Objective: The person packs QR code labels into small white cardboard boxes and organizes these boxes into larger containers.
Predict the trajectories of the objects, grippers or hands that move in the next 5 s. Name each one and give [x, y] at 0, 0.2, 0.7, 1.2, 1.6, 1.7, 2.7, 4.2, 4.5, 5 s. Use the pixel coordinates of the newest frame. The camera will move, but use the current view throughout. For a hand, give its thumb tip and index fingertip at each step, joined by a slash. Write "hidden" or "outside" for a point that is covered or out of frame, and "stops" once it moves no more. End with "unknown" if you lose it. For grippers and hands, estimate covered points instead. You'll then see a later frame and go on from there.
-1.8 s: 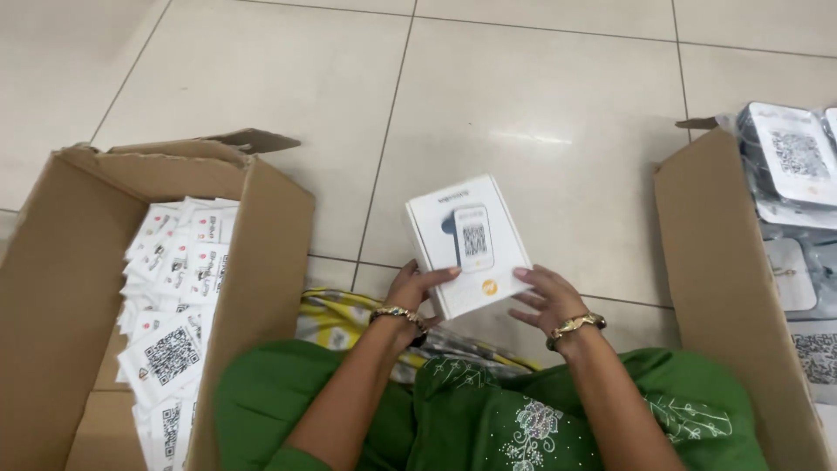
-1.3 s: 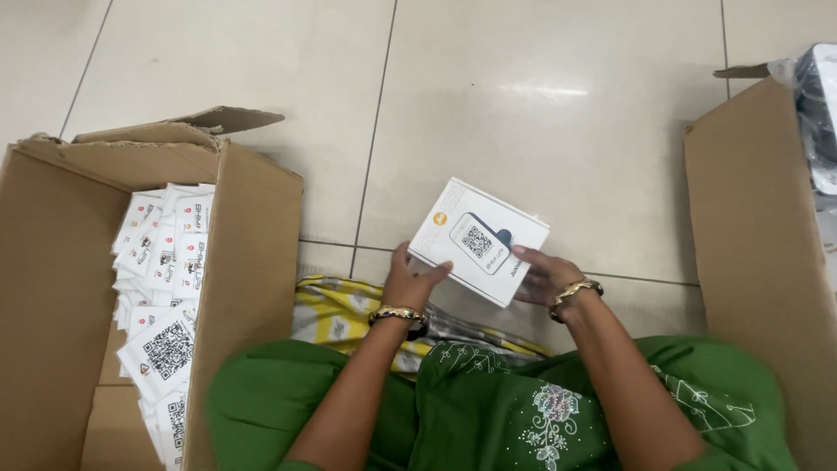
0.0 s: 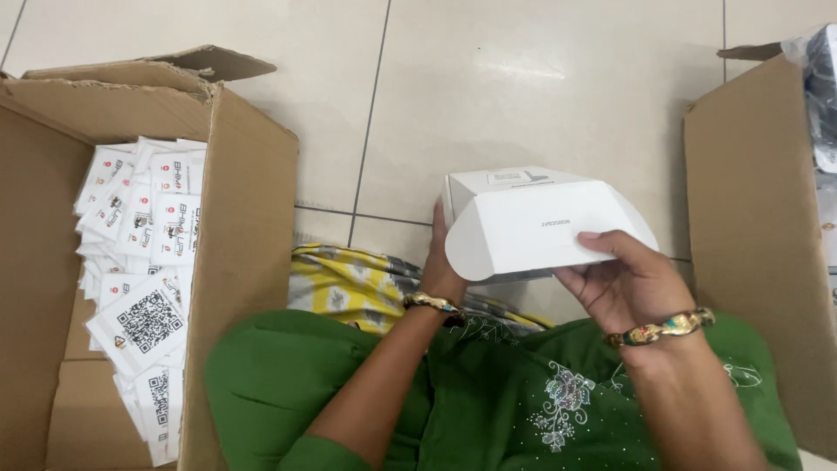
white JioVoiceBox carton: [523, 220] [515, 221] [506, 216] [500, 207] [485, 212] [479, 226] [762, 210] [545, 206] [553, 245] [553, 245]
plastic-wrapped QR speaker device: [827, 85] [827, 85] [827, 85] [827, 85] [827, 85] [827, 85] outside [541, 212] [556, 250] [556, 250]
left hand: [505, 239]/[446, 190] [486, 227]/[443, 193] [467, 249]/[447, 205] [462, 272]/[438, 202] [448, 273]/[453, 216] [458, 264]/[467, 215] [816, 106]/outside [522, 268]/[501, 211] [257, 304]/[229, 296] [247, 328]/[217, 322]
right hand: [589, 236]/[581, 217] [557, 257]/[557, 233] [592, 118]/[647, 59] [494, 246]/[490, 217] [495, 249]/[485, 230] [548, 246]/[539, 221] outside [559, 262]/[557, 172] [340, 267]/[326, 228] [286, 327]/[263, 294]

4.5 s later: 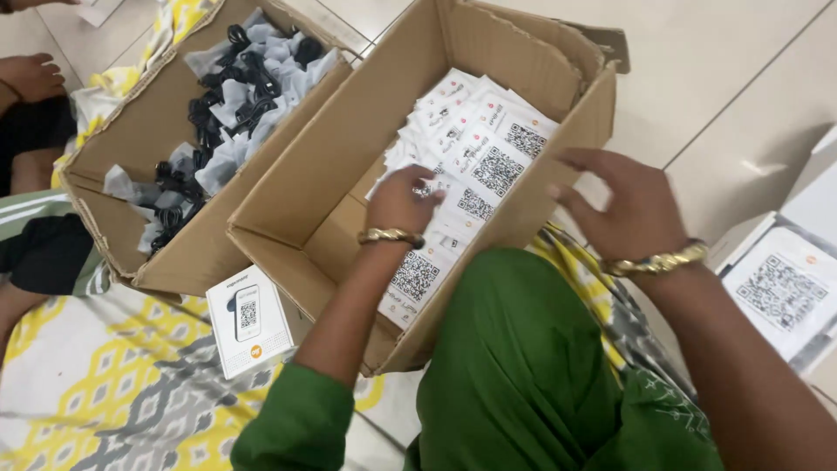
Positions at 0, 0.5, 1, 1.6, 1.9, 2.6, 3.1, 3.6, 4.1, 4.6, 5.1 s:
white JioVoiceBox carton: [778, 290] [778, 290] [778, 290] [774, 274] [749, 273] [784, 276] [788, 294] [730, 275] [711, 282] [755, 252] [831, 273]
QR code label: hidden [424, 213] [389, 184] [759, 274] [733, 272] [766, 282] hidden hidden hidden hidden hidden
left hand: [442, 196]/[428, 178] [403, 220]/[385, 203] [366, 158]/[361, 151] [702, 302]/[711, 227] [682, 314]/[714, 252] [707, 261]/[708, 199] [699, 256]/[760, 214] [659, 284]/[644, 254] [638, 320]/[609, 293] [649, 271]/[735, 232] [732, 285]/[804, 259]
right hand: [552, 190]/[561, 155] [456, 222]/[455, 189] [442, 211]/[439, 161] [766, 293]/[814, 289] [741, 297]/[776, 290] outside [794, 339]/outside [744, 348]/[776, 323] [706, 361]/[716, 342] [707, 319]/[773, 256] [816, 337]/[836, 292]

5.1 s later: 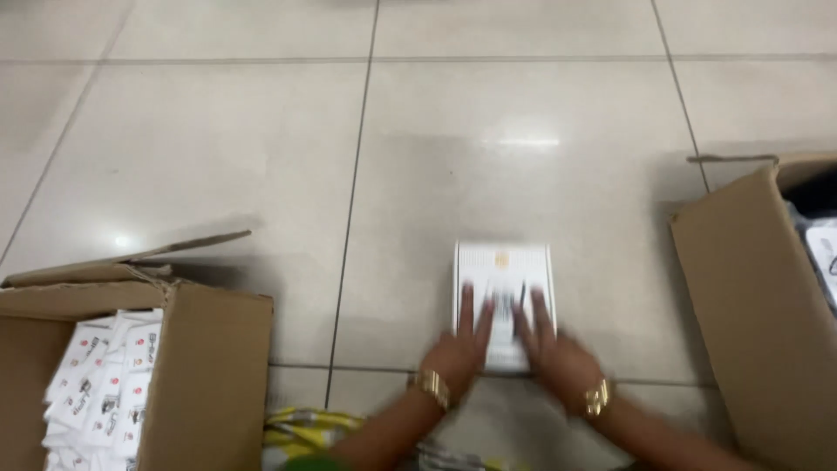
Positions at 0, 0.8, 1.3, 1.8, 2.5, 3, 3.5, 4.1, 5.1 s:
white JioVoiceBox carton: hidden outside outside outside [467, 427] [498, 397] [521, 418] [554, 410] [533, 422]
left hand: [464, 351]/[485, 302] outside outside outside [400, 461]/[329, 373] [444, 389]/[411, 352] [478, 465]/[435, 358] [501, 434]/[470, 350] [477, 401]/[462, 352]
right hand: [535, 346]/[521, 306] outside outside outside [522, 443]/[502, 378] [565, 461]/[577, 452] outside/[578, 447] [639, 468]/[606, 438] [629, 355]/[648, 291]

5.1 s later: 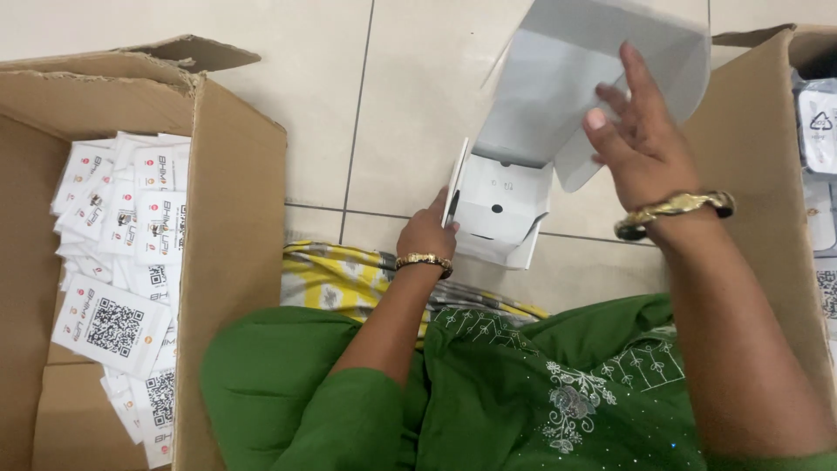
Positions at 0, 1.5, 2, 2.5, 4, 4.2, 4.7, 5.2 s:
white JioVoiceBox carton: [501, 203] [549, 179] [549, 179] [549, 179] [549, 179] [549, 179] [549, 179] [506, 186]
plastic-wrapped QR speaker device: hidden outside outside [553, 190] [510, 222] [510, 222] hidden hidden
QR code label: [112, 324] hidden hidden hidden [165, 305] [160, 306] [368, 198] [506, 187]
left hand: [453, 225]/[443, 183] [458, 230]/[465, 193] [481, 209]/[487, 170] [491, 192]/[495, 182] [196, 302]/[139, 338] [186, 313]/[161, 333] [276, 166]/[264, 108] [506, 256]/[481, 188]
right hand: [597, 113]/[628, 54] outside outside [566, 119]/[548, 110] [399, 274]/[399, 224] [336, 285]/[326, 246] [398, 195]/[398, 166] [518, 224]/[552, 185]

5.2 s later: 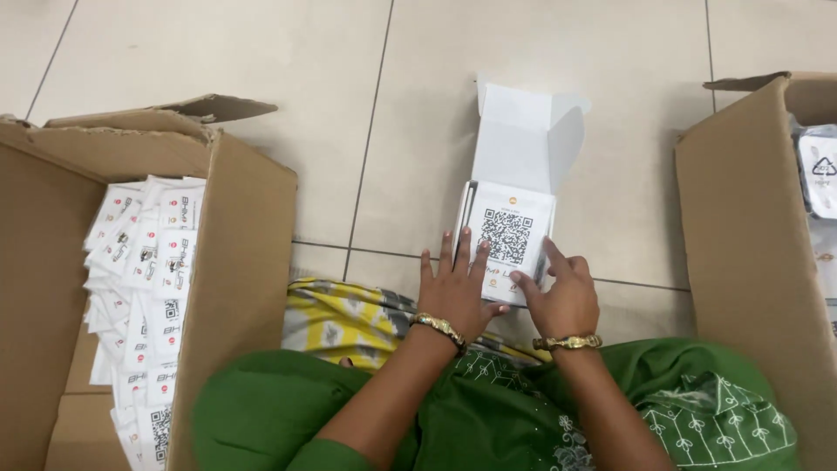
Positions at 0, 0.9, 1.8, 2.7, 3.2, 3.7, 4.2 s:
white JioVoiceBox carton: [506, 238] [500, 239] [523, 246] [494, 255] [494, 254] [487, 240] [491, 229]
left hand: [505, 308]/[482, 241] [473, 271]/[449, 270] [472, 265]/[462, 190] [457, 292]/[427, 232] [469, 310]/[456, 308] [460, 310]/[424, 279] [464, 260]/[484, 231]
right hand: [517, 276]/[551, 239] [571, 227]/[573, 184] [572, 261]/[579, 205] [527, 278]/[537, 258] [518, 327]/[530, 304] [509, 323]/[536, 261] [510, 271]/[502, 235]

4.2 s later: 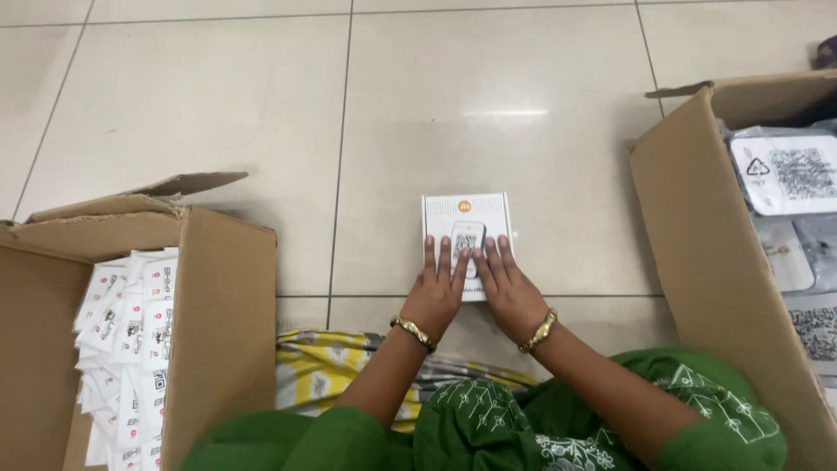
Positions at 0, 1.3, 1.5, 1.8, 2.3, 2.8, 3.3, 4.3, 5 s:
white JioVoiceBox carton: [467, 245] hidden hidden hidden outside outside hidden hidden hidden
white JioVoiceBox carton: hidden outside outside outside outside [498, 241] [489, 241] [509, 228] [505, 254]
left hand: [449, 276]/[463, 246] outside outside outside outside [460, 273]/[426, 237] [472, 325]/[422, 240] [489, 294]/[452, 247] [476, 289]/[452, 238]
right hand: [494, 283]/[481, 249] [305, 399]/[293, 360] outside outside outside/[322, 349] [533, 263]/[537, 274] [531, 293]/[534, 286] [541, 269]/[524, 260] [566, 190]/[549, 198]

